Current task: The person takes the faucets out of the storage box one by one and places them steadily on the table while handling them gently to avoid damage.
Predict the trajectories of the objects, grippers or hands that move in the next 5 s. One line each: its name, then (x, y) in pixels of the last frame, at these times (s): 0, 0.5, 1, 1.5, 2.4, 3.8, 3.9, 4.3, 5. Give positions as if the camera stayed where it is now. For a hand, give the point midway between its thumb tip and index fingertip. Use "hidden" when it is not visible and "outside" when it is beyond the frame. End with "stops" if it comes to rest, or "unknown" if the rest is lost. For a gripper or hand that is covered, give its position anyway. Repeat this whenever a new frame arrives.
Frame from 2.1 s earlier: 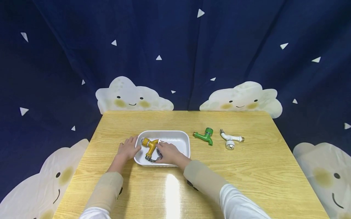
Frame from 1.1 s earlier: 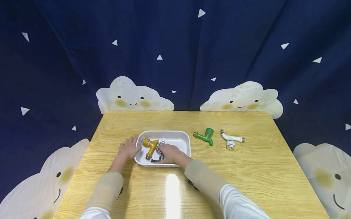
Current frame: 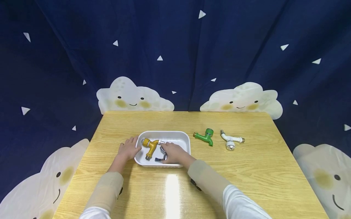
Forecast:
chrome faucet: (165, 155) (167, 151) (172, 146) (181, 143) (197, 142) (206, 152) stops
right hand: (163, 154) (165, 149) (170, 145) (178, 141) (194, 141) (204, 150) stops

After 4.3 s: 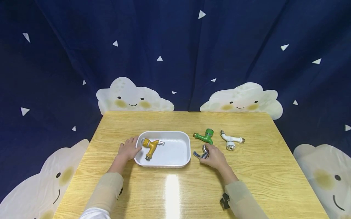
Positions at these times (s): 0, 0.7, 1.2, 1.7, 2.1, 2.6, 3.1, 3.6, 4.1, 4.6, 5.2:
right hand: (204, 152) (203, 151) (204, 151) (201, 143) (189, 136) (174, 140) (163, 144) (157, 147) (152, 149) (150, 152) (151, 154)

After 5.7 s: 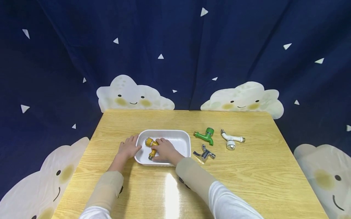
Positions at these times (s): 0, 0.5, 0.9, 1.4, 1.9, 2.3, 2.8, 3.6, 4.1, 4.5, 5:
yellow faucet: (154, 146) (158, 148) (159, 148) (161, 148) (163, 144) (166, 139) (173, 135) (187, 132) (196, 133) (204, 134) (214, 136)
right hand: (154, 154) (156, 155) (156, 155) (160, 156) (160, 151) (164, 147) (170, 144) (183, 140) (191, 141) (199, 142) (208, 144)

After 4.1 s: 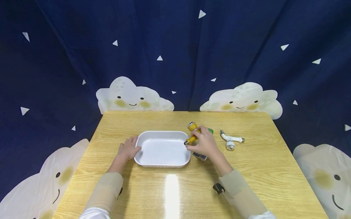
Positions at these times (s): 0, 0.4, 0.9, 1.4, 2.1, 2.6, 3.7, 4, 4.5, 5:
yellow faucet: (195, 133) (204, 135) (213, 136) (224, 138) (234, 145) (239, 150) (241, 156) (241, 157) (241, 158) hidden
right hand: (191, 142) (198, 142) (207, 144) (217, 145) (228, 150) (232, 154) (234, 158) stops

